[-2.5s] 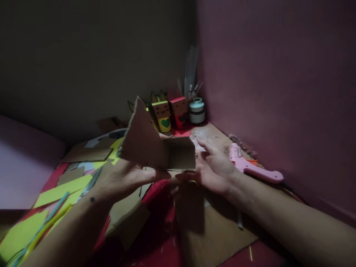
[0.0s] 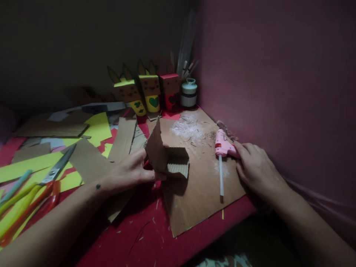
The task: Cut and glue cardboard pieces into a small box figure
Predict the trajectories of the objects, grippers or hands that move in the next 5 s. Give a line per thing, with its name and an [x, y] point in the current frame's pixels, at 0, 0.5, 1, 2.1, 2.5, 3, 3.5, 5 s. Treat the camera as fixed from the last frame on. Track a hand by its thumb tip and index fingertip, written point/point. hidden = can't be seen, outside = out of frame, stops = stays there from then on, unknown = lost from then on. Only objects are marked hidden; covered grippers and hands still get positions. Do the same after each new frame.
pink hot glue gun: [225, 146] [246, 163] [222, 164] [215, 162] [215, 162] [215, 161] [216, 162] [216, 167]
left hand: [168, 174]/[169, 160] [168, 173]/[171, 150] [168, 170]/[172, 153] [168, 171]/[172, 147] stops
right hand: [239, 158]/[229, 142] [235, 174]/[220, 156] [215, 172]/[201, 156] [211, 168]/[198, 155] [207, 166]/[198, 154] [208, 167]/[198, 154] [209, 170]/[197, 157] [212, 175]/[197, 162]

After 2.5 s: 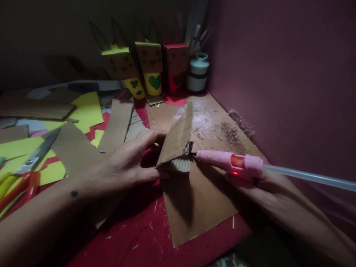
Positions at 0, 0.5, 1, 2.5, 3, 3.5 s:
pink hot glue gun: [234, 163] [234, 163] [236, 165] [235, 171] [236, 173] [236, 177]
right hand: [223, 168]/[209, 151] [225, 170]/[209, 150] [226, 174]/[208, 155] [229, 180]/[209, 161] [229, 183]/[213, 165] [231, 189]/[213, 174]

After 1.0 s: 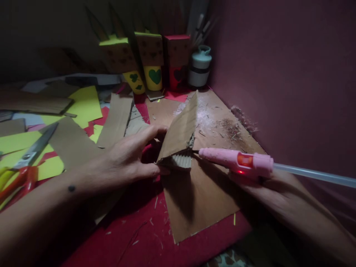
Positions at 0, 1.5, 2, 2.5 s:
pink hot glue gun: [239, 161] [244, 166] [250, 167] [259, 171]
right hand: [229, 170]/[210, 151] [232, 177]/[211, 157] [232, 179]/[215, 162] [234, 186]/[215, 171]

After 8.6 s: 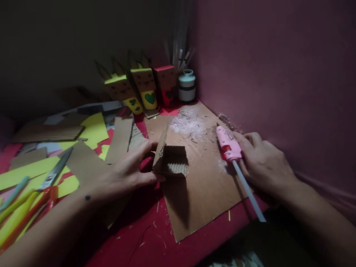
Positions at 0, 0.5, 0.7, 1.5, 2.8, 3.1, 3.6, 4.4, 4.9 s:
folded cardboard box piece: [168, 158] [160, 153] [155, 152] [172, 164] [176, 179] [177, 182] [179, 183] [177, 190] [177, 191]
pink hot glue gun: [229, 146] [236, 152] stops
left hand: [156, 186]/[162, 156] [163, 182]/[169, 163] [165, 187]/[174, 158] unknown
right hand: [238, 152]/[233, 133] [187, 192]/[196, 129] [175, 205]/[188, 131] [187, 205]/[196, 146] [189, 200]/[189, 153] [194, 199]/[188, 153] [196, 199]/[188, 154] [197, 202]/[184, 159] [198, 202]/[182, 158]

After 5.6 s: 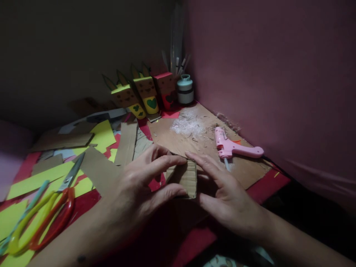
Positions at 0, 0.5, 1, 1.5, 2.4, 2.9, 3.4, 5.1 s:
folded cardboard box piece: [182, 179] [182, 180] [182, 181] [183, 183] [187, 185] [188, 186] stops
left hand: [184, 184]/[189, 164] [184, 189]/[190, 166] [180, 186]/[193, 166] [181, 187]/[194, 168] [180, 189]/[195, 169] [170, 185]/[192, 166] [175, 191]/[194, 169] unknown
right hand: [199, 193]/[183, 153] [193, 200]/[184, 152] [194, 198]/[185, 154] [196, 199]/[187, 156] [198, 202]/[188, 157] [202, 201]/[189, 157] [198, 205]/[193, 157] [200, 207]/[192, 162]

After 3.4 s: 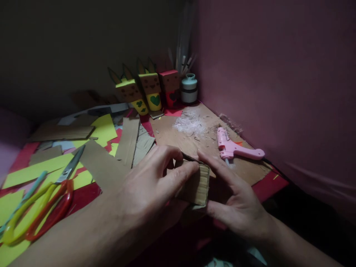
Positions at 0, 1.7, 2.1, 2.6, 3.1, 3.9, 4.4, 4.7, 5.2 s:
folded cardboard box piece: [193, 185] [192, 185] [193, 188] [193, 189] [192, 191] [192, 193] [195, 201] [196, 205] [210, 202]
right hand: [200, 202]/[199, 154] [202, 204]/[197, 158] [202, 206]/[197, 158] [202, 206]/[194, 158] [201, 209]/[196, 160] [200, 212]/[193, 165] [203, 222]/[196, 167] [202, 225]/[196, 167] [205, 228]/[200, 168]

